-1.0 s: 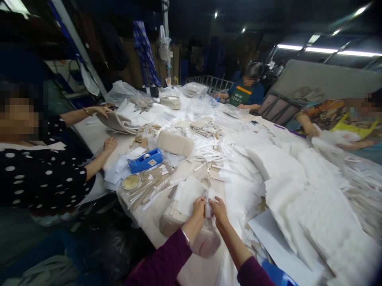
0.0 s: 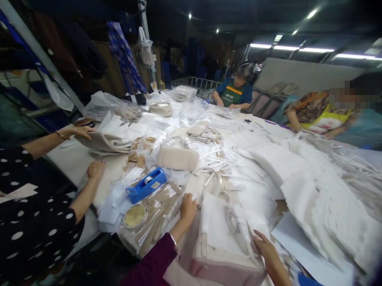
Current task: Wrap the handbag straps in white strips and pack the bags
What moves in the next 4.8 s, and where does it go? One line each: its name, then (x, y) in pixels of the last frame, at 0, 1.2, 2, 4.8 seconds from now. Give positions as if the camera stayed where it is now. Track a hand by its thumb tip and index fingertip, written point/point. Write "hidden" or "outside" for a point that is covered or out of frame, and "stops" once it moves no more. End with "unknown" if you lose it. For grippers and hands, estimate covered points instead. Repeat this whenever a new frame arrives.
beige handbag with straps: (226, 238) (222, 247) stops
white foam wrapping sheet: (215, 221) (229, 257) (259, 262) (238, 215)
left hand: (196, 202)/(196, 200) (225, 246)/(220, 243) (254, 270)/(244, 252) (248, 222)/(246, 224)

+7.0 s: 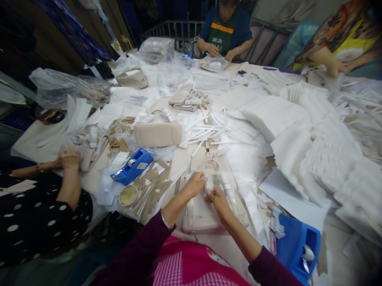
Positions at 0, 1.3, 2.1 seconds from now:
white foam wrapping sheet: (209, 184) (202, 193) (201, 195)
right hand: (207, 192)/(209, 194) (204, 199)/(201, 194) (205, 189)/(205, 187)

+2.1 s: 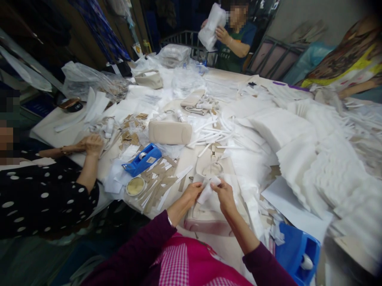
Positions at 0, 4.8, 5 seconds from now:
white foam wrapping sheet: (207, 191) (201, 196) (203, 191)
left hand: (208, 188)/(208, 188) (205, 194)/(202, 197) (205, 194)/(201, 195)
right hand: (212, 186)/(211, 184) (226, 201)/(227, 201) (233, 205)/(233, 208)

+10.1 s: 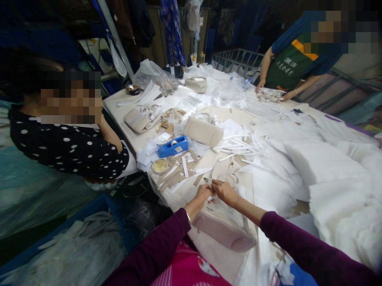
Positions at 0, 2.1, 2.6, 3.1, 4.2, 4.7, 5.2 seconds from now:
beige handbag with straps: (226, 220) (235, 225) (229, 209) stops
white foam wrapping sheet: hidden (222, 187) (214, 191) (215, 190) (221, 190) (221, 190) (215, 188)
narrow white paper strip: hidden hidden (222, 189) (221, 186) (216, 193) (215, 194) (209, 194)
left hand: (219, 189)/(215, 191) (222, 196)/(216, 189) (219, 194)/(214, 185) (219, 193)/(215, 190) (217, 197)/(214, 193) (219, 195)/(214, 191) (218, 188)/(216, 189)

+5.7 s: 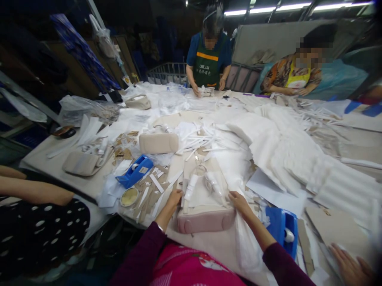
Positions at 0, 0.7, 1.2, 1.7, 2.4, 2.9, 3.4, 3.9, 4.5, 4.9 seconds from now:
beige handbag with straps: (205, 203) (204, 205) (203, 206) (202, 207) (194, 215) (187, 215) (188, 208) (186, 204) (188, 203) (191, 201)
white foam wrapping sheet: (191, 188) (183, 186) hidden hidden hidden hidden hidden hidden hidden hidden
narrow white paper strip: (186, 204) (175, 202) hidden hidden hidden hidden hidden hidden hidden hidden
left hand: (183, 193)/(183, 192) (202, 194)/(200, 189) unknown
right hand: (230, 195)/(228, 194) (221, 195)/(214, 191) unknown

